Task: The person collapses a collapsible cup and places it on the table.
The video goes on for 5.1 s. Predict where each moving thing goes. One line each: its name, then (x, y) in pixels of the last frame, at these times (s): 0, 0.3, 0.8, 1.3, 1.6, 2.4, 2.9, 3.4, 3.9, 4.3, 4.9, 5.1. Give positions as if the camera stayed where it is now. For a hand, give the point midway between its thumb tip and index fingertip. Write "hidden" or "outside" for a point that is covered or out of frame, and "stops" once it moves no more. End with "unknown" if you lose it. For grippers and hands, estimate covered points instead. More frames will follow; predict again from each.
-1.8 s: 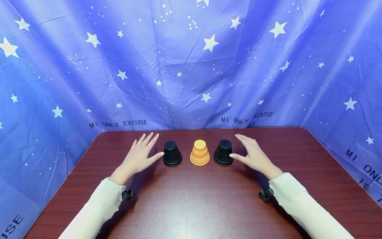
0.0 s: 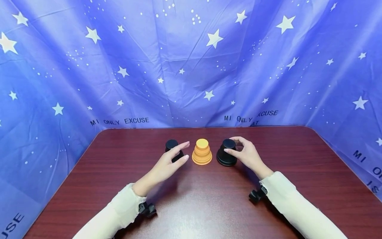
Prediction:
black collapsible cup: (227, 153) (226, 153) (223, 153) (215, 155) (210, 157) (204, 162) stops
left hand: (191, 150) (194, 150) (198, 151) (199, 151) (201, 154) stops
right hand: (230, 145) (230, 145) (226, 149) (219, 155) (214, 160) (209, 165) (207, 167) (214, 162) (212, 154) stops

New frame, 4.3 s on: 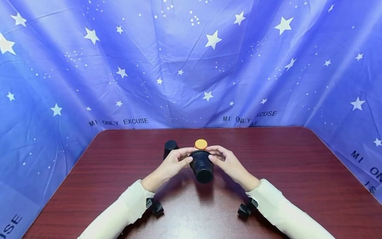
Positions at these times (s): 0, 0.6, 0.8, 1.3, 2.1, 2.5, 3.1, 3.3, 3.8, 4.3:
black collapsible cup: (202, 165) (202, 165) (203, 165) (200, 166) (201, 163) (204, 159) (201, 157) (203, 162) (203, 166) (205, 158)

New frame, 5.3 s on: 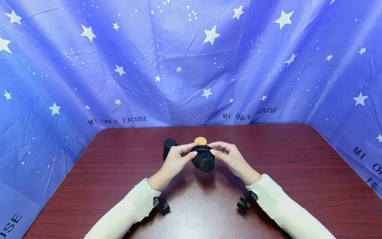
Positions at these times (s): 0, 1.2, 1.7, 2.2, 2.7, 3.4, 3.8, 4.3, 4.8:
right hand: (211, 150) (207, 158) (213, 150) (212, 150) (207, 157) (211, 153) (212, 150) (209, 153) (208, 159)

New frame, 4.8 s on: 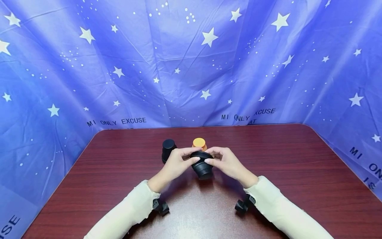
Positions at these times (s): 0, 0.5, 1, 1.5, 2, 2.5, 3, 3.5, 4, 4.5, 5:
black collapsible cup: (202, 164) (202, 159) (202, 160) (201, 161) (201, 160) (199, 159) (200, 159) (201, 159) (204, 153) (201, 153) (201, 161)
left hand: (203, 153) (200, 148) (200, 150) (199, 151) (201, 153) (200, 153) (202, 155) (202, 154) (201, 146) (200, 146) (203, 151)

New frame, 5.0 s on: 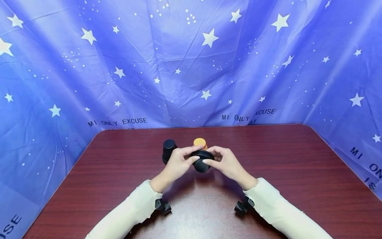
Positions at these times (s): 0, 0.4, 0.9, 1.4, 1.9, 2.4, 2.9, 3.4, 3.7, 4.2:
black collapsible cup: (202, 161) (200, 160) (201, 155) (200, 157) (200, 160) (202, 155) (201, 155) (200, 156) (199, 155) (198, 150)
left hand: (204, 151) (203, 149) (201, 148) (201, 151) (203, 153) (201, 150) (201, 151) (200, 150) (200, 148) (197, 144)
right hand: (206, 159) (207, 160) (209, 156) (208, 157) (205, 159) (207, 155) (207, 153) (205, 154) (204, 153) (205, 147)

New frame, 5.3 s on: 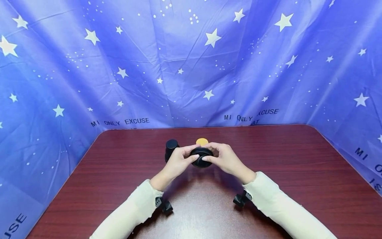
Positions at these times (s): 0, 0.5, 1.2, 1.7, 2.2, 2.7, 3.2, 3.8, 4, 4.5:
left hand: (202, 151) (201, 147) (200, 147) (201, 148) (199, 143) (199, 144) (198, 145) (200, 147) stops

